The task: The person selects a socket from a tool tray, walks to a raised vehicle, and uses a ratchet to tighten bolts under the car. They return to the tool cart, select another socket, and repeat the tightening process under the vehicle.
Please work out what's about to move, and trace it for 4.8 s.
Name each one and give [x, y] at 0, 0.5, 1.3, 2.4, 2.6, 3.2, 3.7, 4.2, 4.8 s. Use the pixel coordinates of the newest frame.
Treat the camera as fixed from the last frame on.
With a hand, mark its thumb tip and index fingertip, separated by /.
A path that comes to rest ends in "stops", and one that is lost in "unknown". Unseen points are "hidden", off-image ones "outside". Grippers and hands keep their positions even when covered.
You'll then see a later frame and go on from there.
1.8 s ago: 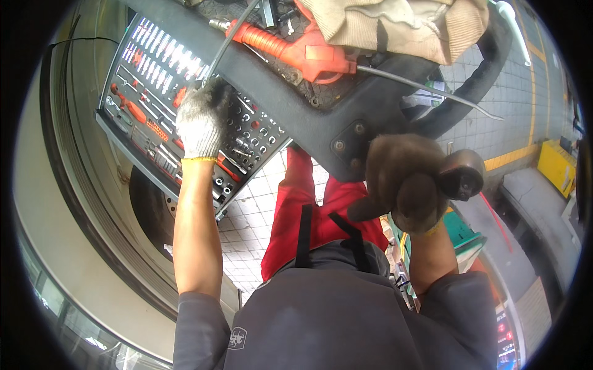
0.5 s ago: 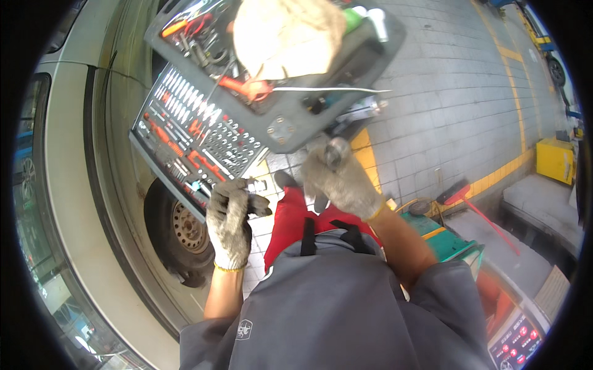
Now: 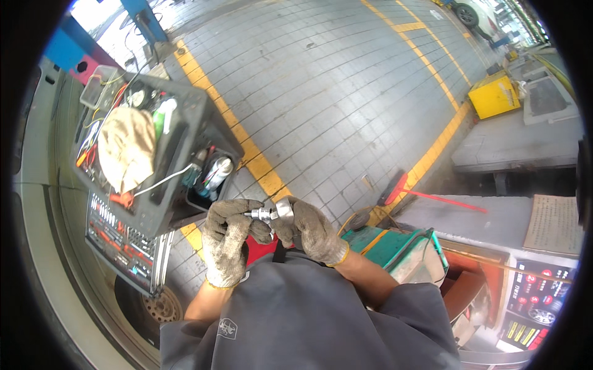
chrome ratchet wrench with black handle: [285, 216] [345, 124] [309, 15] outside outside outside outside outside outside
chrome bit socket: [261, 214] [329, 111] [304, 17] hidden hidden hidden hidden hidden hidden
left hand: [241, 216]/[246, 209] [310, 99]/[312, 98] [302, 14]/[300, 17] outside outside outside outside outside outside
right hand: [297, 205]/[277, 220] [344, 124]/[335, 123] [309, 13]/[312, 20] outside outside outside outside outside outside

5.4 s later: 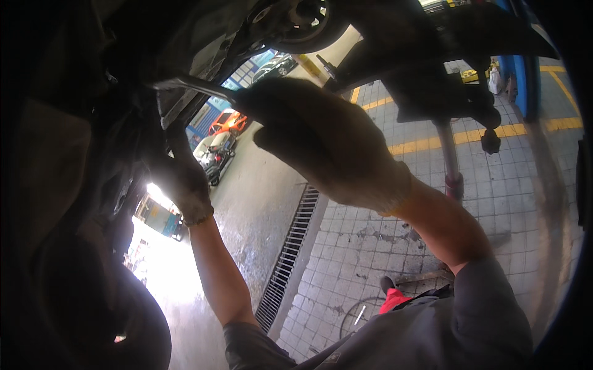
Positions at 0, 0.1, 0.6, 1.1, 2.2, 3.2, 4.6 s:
chrome ratchet wrench with black handle: [227, 94] [209, 87] hidden hidden hidden hidden hidden
left hand: [179, 126]/[159, 115] [173, 121]/[152, 111] [170, 110]/[143, 113] [158, 115]/[149, 110] [146, 110]/[133, 106] [140, 112]/[132, 104] [145, 113]/[137, 102]
right hand: [260, 136]/[243, 95] [244, 127]/[227, 93] [173, 130]/[153, 101] [139, 77]/[128, 70] [123, 62]/[109, 64] unknown

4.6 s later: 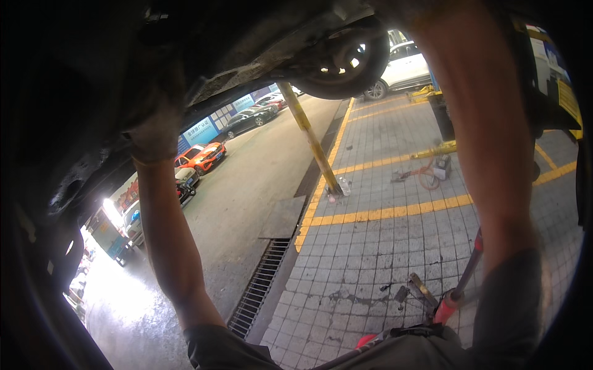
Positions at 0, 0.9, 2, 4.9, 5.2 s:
left hand: [161, 75]/[164, 49] [150, 51]/[141, 28] [129, 64]/[133, 40] [129, 55]/[129, 34] [137, 60]/[136, 39]

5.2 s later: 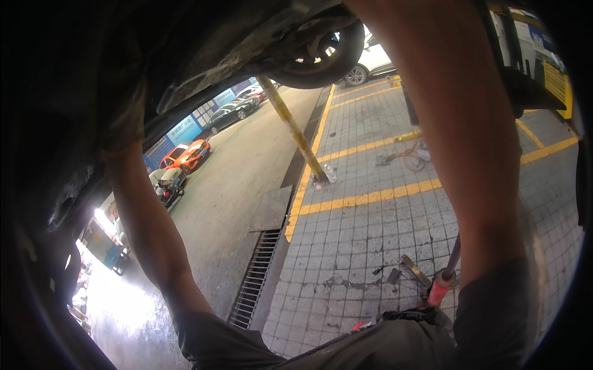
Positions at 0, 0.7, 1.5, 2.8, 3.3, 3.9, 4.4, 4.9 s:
left hand: [112, 72]/[109, 53] [115, 64]/[111, 44] [122, 59]/[99, 55] [306, 231]/[309, 212] [376, 252]/[384, 255] [430, 263]/[436, 271] [420, 268]/[424, 277] [397, 263]/[401, 270]
right hand: outside outside outside [390, 234]/[381, 226] [399, 278]/[398, 270] [388, 283]/[396, 268] [381, 288]/[391, 270] [384, 282]/[390, 272]

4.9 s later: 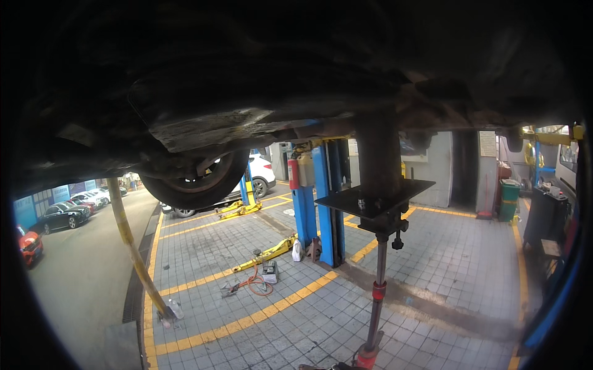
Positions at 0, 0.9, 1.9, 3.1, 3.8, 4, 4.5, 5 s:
chrome ratchet wrench with black handle: hidden [384, 366] [480, 338] [522, 307] [535, 258] [539, 242] [533, 216] [528, 200]
chrome bit socket: hidden [373, 361] [475, 332] [523, 299] [533, 255] [536, 241] hidden hidden
left hand: [333, 356]/[340, 360] [348, 354]/[359, 361] [474, 328]/[472, 328] [524, 290]/[523, 293] [531, 252]/[533, 250] [534, 240]/[535, 239] [531, 220]/[531, 220] [527, 200]/[527, 201]
right hand: outside/[331, 367] [393, 354]/outside [482, 332]/[472, 341] [521, 304]/[518, 305] [535, 256]/[532, 259] [539, 241]/[537, 244] [535, 213]/[535, 220] [530, 199]/[528, 202]

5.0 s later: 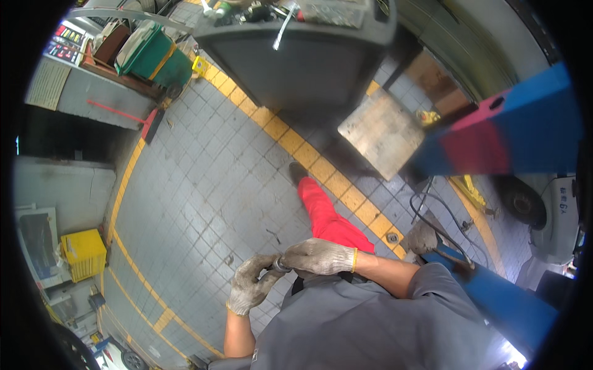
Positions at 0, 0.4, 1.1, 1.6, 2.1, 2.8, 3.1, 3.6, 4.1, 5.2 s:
chrome ratchet wrench with black handle: [282, 264] [172, 160] [138, 50] outside outside outside outside stops
left hand: [280, 271]/[277, 259] [180, 178]/[183, 173] [136, 64]/[136, 58] [179, 1]/outside outside outside outside outside outside outside
right hand: [287, 260]/[291, 268] [171, 152]/[189, 164] [137, 49]/[139, 54] outside outside outside stops

